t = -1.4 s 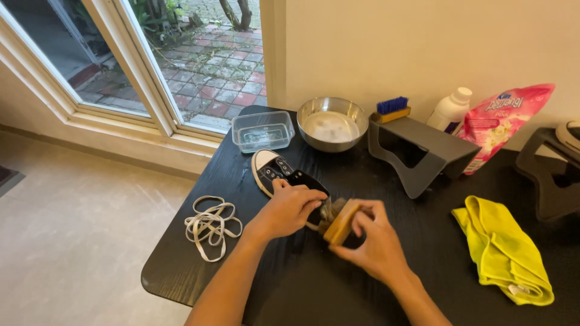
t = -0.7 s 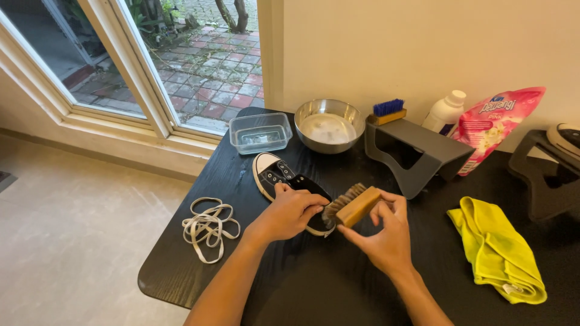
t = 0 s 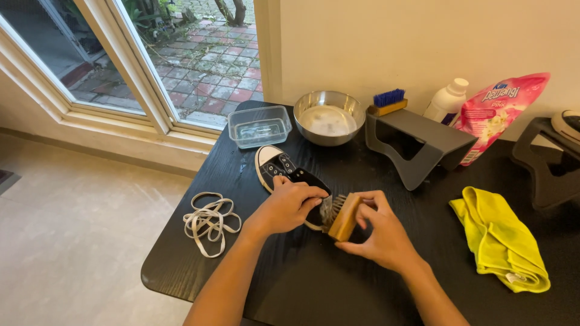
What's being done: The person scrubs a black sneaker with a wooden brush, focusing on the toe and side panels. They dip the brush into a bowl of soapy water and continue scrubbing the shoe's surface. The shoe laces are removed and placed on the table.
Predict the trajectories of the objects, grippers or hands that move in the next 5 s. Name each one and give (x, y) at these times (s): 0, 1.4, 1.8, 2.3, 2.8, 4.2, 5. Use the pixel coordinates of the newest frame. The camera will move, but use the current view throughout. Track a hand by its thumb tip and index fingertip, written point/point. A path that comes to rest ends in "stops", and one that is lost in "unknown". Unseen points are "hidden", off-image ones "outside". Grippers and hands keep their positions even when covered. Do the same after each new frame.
black high-top sneaker: (294, 181) (301, 207) (320, 219) (319, 222) (311, 218) (316, 194) (319, 194)
wooden brush with brown bristles: (343, 216) (349, 213) (370, 197) (373, 198) (361, 204) (345, 189) (323, 222)
left hand: (318, 198)/(327, 198) (298, 197)/(292, 210) (331, 206)/(328, 210) (301, 204)/(292, 205) (299, 186)/(291, 188) (308, 176)/(304, 185) (322, 191)/(317, 203)
right hand: (338, 249)/(368, 230) (350, 239)/(376, 226) (365, 222)/(398, 216) (366, 222)/(401, 217) (355, 232)/(390, 222) (343, 201)/(367, 211) (320, 252)/(350, 244)

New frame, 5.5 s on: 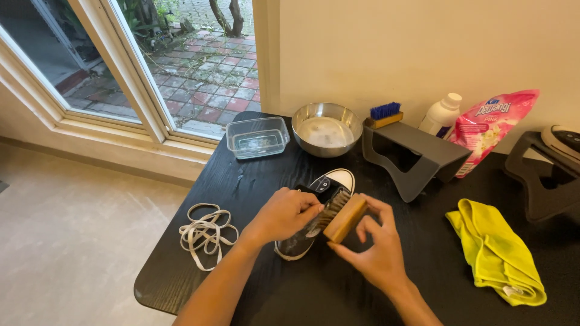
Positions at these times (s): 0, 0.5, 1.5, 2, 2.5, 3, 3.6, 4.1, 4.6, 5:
wooden brush with brown bristles: (342, 216) (340, 219) (336, 218) (315, 241) (328, 232) (340, 225) (304, 254) (306, 251) (351, 214) (363, 208)
left hand: (322, 205)/(315, 219) (316, 213)/(314, 221) (316, 219)/(322, 212) (311, 215)/(317, 207) (306, 214)/(313, 210) (310, 217)/(316, 214) (312, 214)/(321, 211) (313, 212)/(321, 208) (312, 221)/(319, 217) (309, 224)/(320, 218)
right hand: (334, 244)/(365, 244) (333, 247)/(364, 245) (331, 247)/(360, 245) (313, 274)/(344, 264) (319, 258)/(350, 250) (326, 250)/(360, 245) (293, 284)/(329, 271) (292, 268)/(326, 263) (339, 235)/(372, 239) (348, 229)/(381, 232)

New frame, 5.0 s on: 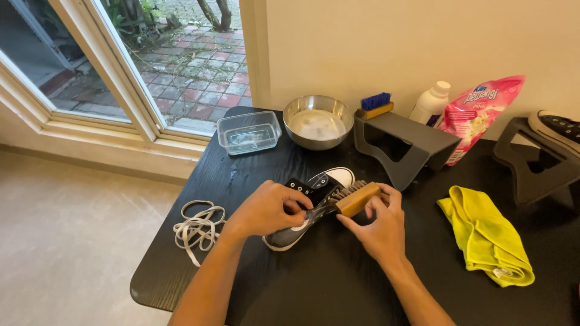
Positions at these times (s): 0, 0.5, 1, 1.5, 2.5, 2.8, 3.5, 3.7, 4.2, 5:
black high-top sneaker: (309, 210) (307, 212) (308, 213) (307, 215) (302, 217) (300, 216) (301, 217) (301, 219) (299, 220) (296, 219)
wooden brush with brown bristles: (355, 198) (354, 202) (349, 203) (329, 212) (333, 207) (336, 205) (331, 210) (350, 200) (332, 212) (319, 219)
left hand: (301, 216)/(313, 209) (299, 219)/(311, 211) (297, 218)/(310, 212) (297, 223)/(309, 216) (300, 220)/(303, 217) (294, 220)/(298, 220) (293, 224)/(292, 224) (297, 228)/(299, 223) (290, 228)/(289, 225) (289, 223)/(287, 224)
right hand: (341, 219)/(373, 221) (339, 221)/(372, 221) (336, 225)/(371, 224) (323, 236)/(359, 231) (325, 229)/(361, 226) (328, 225)/(360, 227) (324, 232)/(359, 230) (338, 219)/(371, 222) (326, 232)/(361, 229) (320, 243)/(352, 236)

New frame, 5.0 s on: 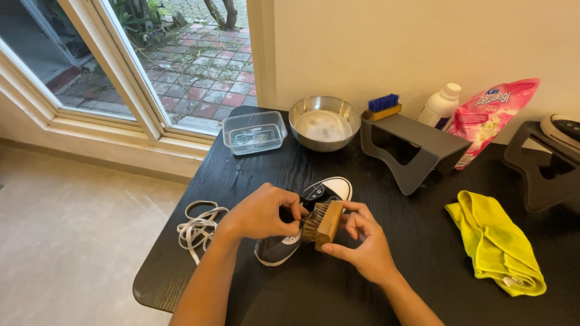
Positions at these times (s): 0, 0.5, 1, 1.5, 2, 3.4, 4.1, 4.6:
black high-top sneaker: (302, 222) (304, 224) (302, 226) (300, 225) (301, 226) (295, 211) (311, 213) (321, 216)
wooden brush with brown bristles: (324, 223) (361, 203) (340, 215) (332, 226) (337, 226) (364, 206) (372, 204) (369, 206)
left hand: (295, 226)/(292, 227) (300, 233)/(303, 227) (294, 228)/(294, 226) (285, 222)/(281, 217) (288, 226)/(285, 221) (275, 196)/(270, 196) (300, 199)/(298, 194) (312, 219)/(310, 215)
right hand: (325, 246)/(359, 241) (346, 223)/(381, 226) (329, 240)/(363, 237) (320, 252)/(355, 246) (325, 251)/(357, 243) (347, 226)/(382, 229) (356, 224)/(390, 227) (353, 228)/(385, 226)

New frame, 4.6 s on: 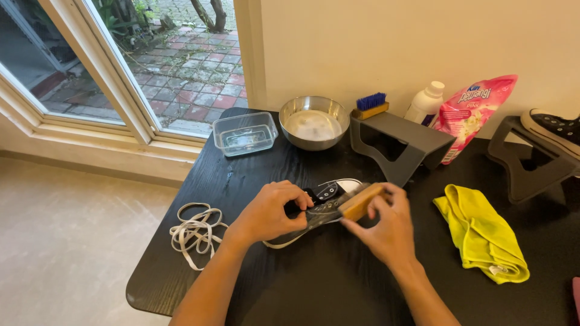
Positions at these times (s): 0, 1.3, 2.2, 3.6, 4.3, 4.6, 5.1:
wooden brush with brown bristles: (360, 201) (367, 198) (329, 214) (315, 219) (323, 217) (300, 243) (303, 243)
left hand: (304, 215)/(302, 212) (306, 216)/(303, 216) (302, 207)/(300, 211) (289, 221)/(285, 229) (289, 223)/(282, 235) (293, 222)/(284, 232) (276, 236)/(291, 228)
right hand: (345, 223)/(375, 220) (353, 217)/(382, 221) (318, 242)/(351, 236) (303, 248)/(341, 243) (312, 243)/(346, 238) (289, 275)/(327, 262) (291, 276)/(329, 261)

